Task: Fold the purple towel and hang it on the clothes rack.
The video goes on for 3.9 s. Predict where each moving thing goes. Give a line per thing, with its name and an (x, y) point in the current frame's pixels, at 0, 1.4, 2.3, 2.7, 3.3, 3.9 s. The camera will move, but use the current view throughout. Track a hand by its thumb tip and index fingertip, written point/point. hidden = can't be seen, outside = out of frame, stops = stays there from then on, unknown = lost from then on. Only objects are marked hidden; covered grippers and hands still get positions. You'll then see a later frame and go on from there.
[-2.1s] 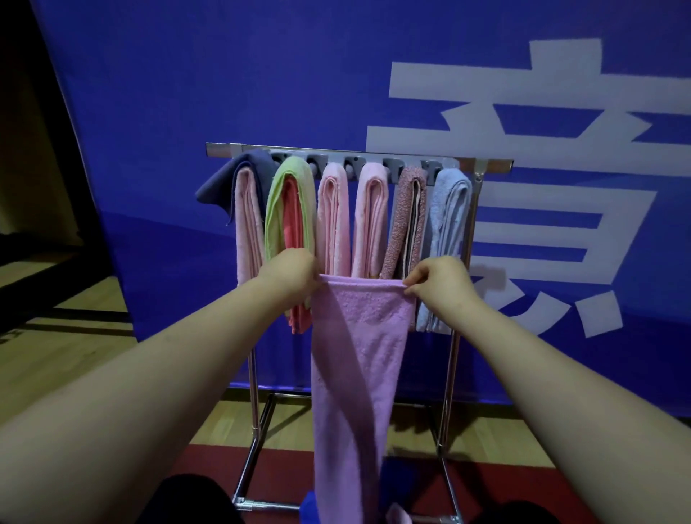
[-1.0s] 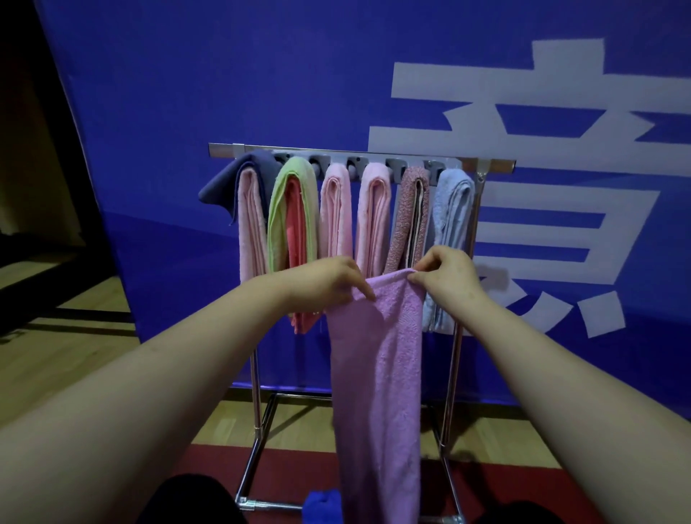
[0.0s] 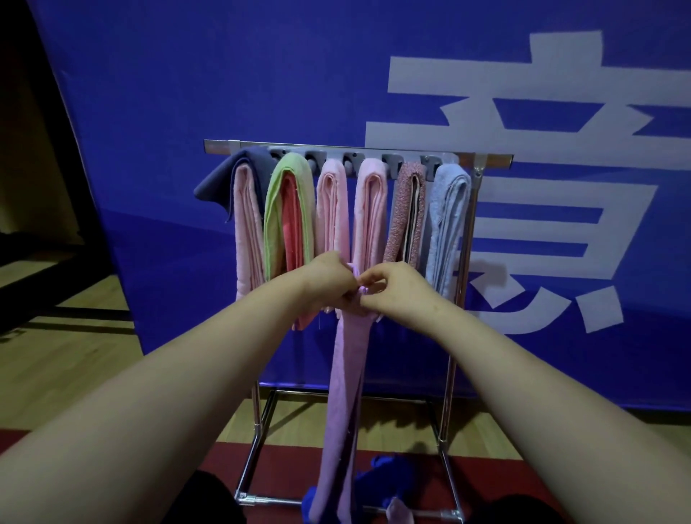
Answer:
purple towel: (344, 400) (346, 388) (359, 386) (362, 387) (338, 367) (351, 379)
left hand: (352, 297)/(355, 304) (350, 278)/(338, 270) (374, 373)/(368, 363) (379, 331)/(377, 313) (357, 291)/(347, 295) (370, 341)/(341, 322)
right hand: (363, 299)/(354, 287) (383, 274)/(381, 269) (377, 239)/(376, 230) (388, 295)/(386, 296) (347, 334)/(342, 331) (379, 322)/(363, 314)

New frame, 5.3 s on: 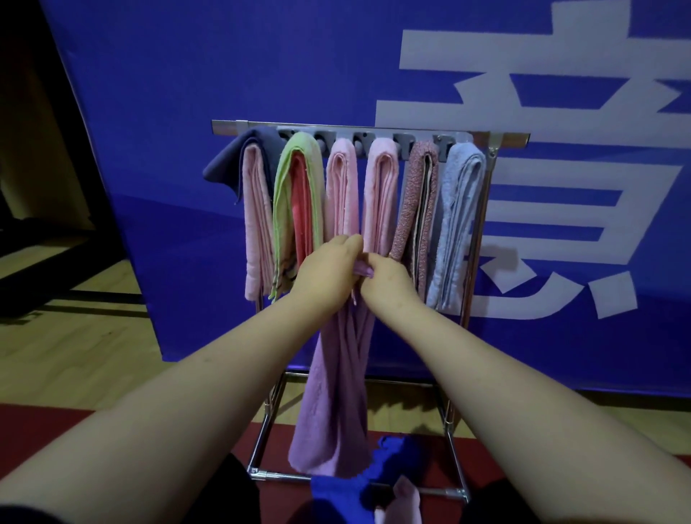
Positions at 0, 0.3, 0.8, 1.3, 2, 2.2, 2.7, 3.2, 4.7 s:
purple towel: (338, 373) (376, 362) (342, 359) (345, 324) (335, 227) (345, 218) (338, 223) (342, 221) (332, 213)
left hand: (362, 266)/(354, 257) (351, 295)/(336, 281) (346, 276)/(347, 267) (331, 238)/(336, 226) (322, 137)/(323, 130) (316, 127)/(321, 116) (323, 147)/(328, 135) (318, 163)/(320, 157) (346, 256)/(342, 251)
right hand: (366, 278)/(352, 272) (371, 275)/(357, 264) (373, 285)/(368, 284) (366, 239)/(365, 246) (368, 147)/(366, 140) (363, 135)/(359, 127) (364, 157)/(359, 145) (368, 152)/(365, 137) (361, 229)/(366, 208)

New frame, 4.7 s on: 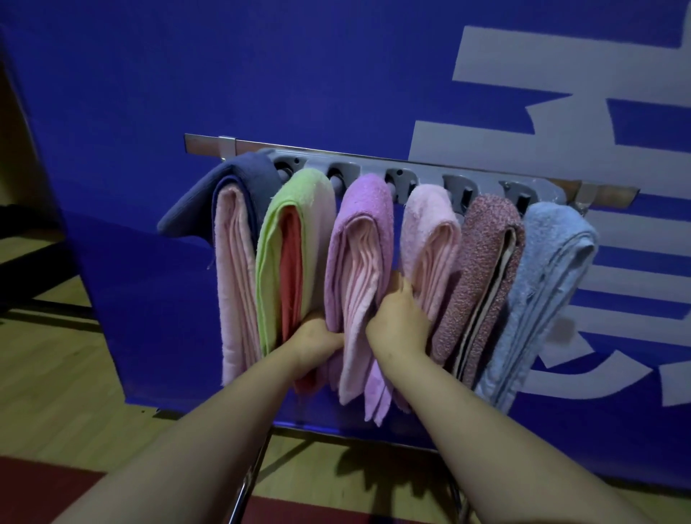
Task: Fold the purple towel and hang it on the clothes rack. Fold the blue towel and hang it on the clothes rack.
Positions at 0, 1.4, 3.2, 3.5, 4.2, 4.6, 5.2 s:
purple towel: (343, 276) (344, 289) hidden hidden (342, 321) stops
left hand: (359, 339)/(353, 326) (328, 401)/(329, 398) unknown
right hand: (384, 305)/(392, 274) (365, 408)/(370, 408) outside outside outside (379, 523)/outside (444, 499)/(447, 509)

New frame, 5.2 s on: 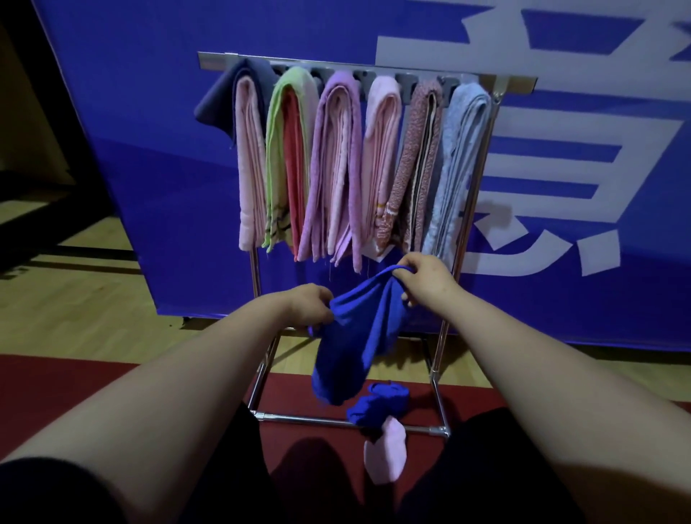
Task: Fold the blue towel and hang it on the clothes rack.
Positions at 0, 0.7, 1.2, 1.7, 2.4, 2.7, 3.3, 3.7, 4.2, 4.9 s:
bright blue towel: (357, 335) (355, 318) (364, 341) (342, 333) (370, 335) (357, 312) (356, 312) (358, 294) (352, 311) (355, 321)
left hand: (327, 317)/(334, 317) (332, 259)/(322, 259) (338, 278)/(355, 278) (320, 265)/(323, 261) (331, 293)/(317, 299) (330, 272)/(309, 274) (322, 257)/(310, 259) (325, 233)/(322, 249) (341, 256)/(340, 249) (348, 281)/(371, 272)
right hand: (396, 269)/(398, 275) (410, 261)/(421, 276) (365, 279)/(364, 273) (334, 300)/(358, 290) (397, 277)/(399, 279) (402, 279)/(405, 280) (401, 265)/(398, 261) (382, 262)/(381, 258) (380, 260)/(376, 255) (372, 272)/(367, 253)

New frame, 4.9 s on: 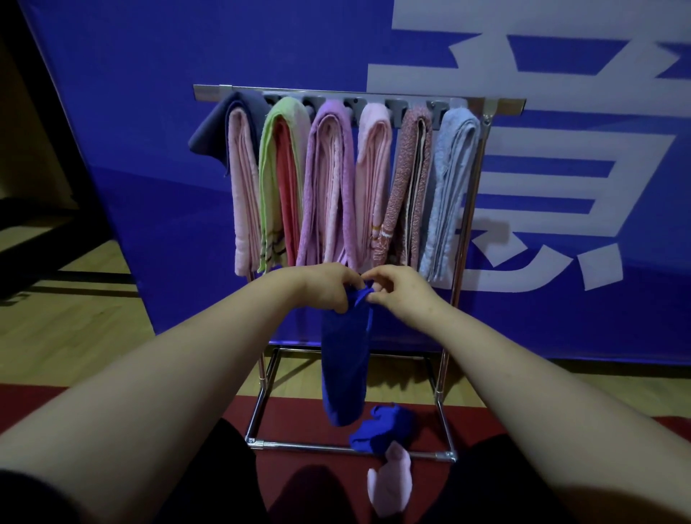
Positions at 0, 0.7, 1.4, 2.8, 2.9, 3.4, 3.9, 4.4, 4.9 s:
bright blue towel: (345, 357) (359, 360) (361, 338) (346, 336) (352, 339) (361, 340) (376, 329) (375, 306) (389, 210)
left hand: (342, 308)/(365, 297) (336, 313)/(367, 302) (353, 302)/(349, 291) (353, 287)/(354, 289) (352, 282)/(346, 280) (375, 306)/(357, 285) (357, 285)/(352, 281) (369, 260)/(360, 258) (373, 178)/(365, 172)
right hand: (367, 297)/(361, 278) (368, 306)/(368, 291) (372, 284)/(372, 282) (366, 296)/(360, 286) (367, 294)/(365, 287) (374, 292)/(375, 284) (381, 286)/(382, 279) (382, 264)/(386, 257) (392, 180)/(397, 169)

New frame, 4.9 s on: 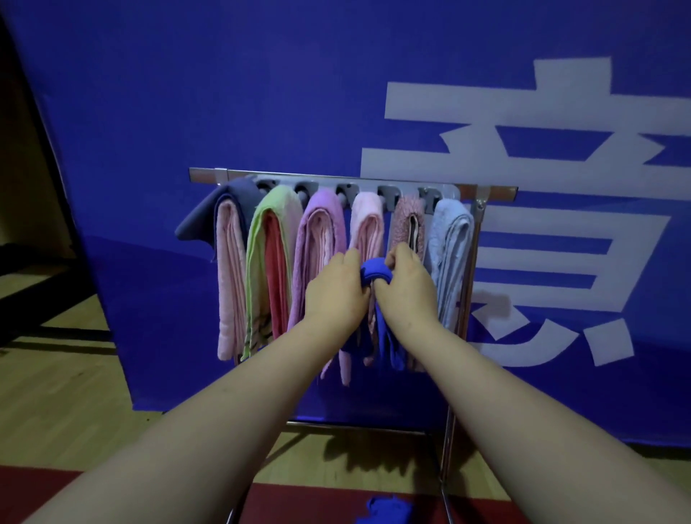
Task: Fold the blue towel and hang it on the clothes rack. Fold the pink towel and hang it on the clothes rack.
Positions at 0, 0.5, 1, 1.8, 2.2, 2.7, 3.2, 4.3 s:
bright blue towel: (380, 311) (379, 232) (380, 242) (368, 224) (363, 218) stops
left hand: (363, 275)/(354, 271) (355, 189)/(353, 179) (358, 204)/(352, 194) (341, 239)/(341, 226) (347, 253)/(343, 247) (354, 268)/(365, 268) (354, 274)/(363, 280) (357, 366)/(362, 355)
right hand: (384, 278)/(389, 268) (385, 192)/(390, 182) (387, 200)/(384, 182) (395, 217)/(391, 202) (393, 237)/(389, 211) (379, 262)/(379, 250) (384, 271)/(379, 253) (365, 355)/(365, 343)

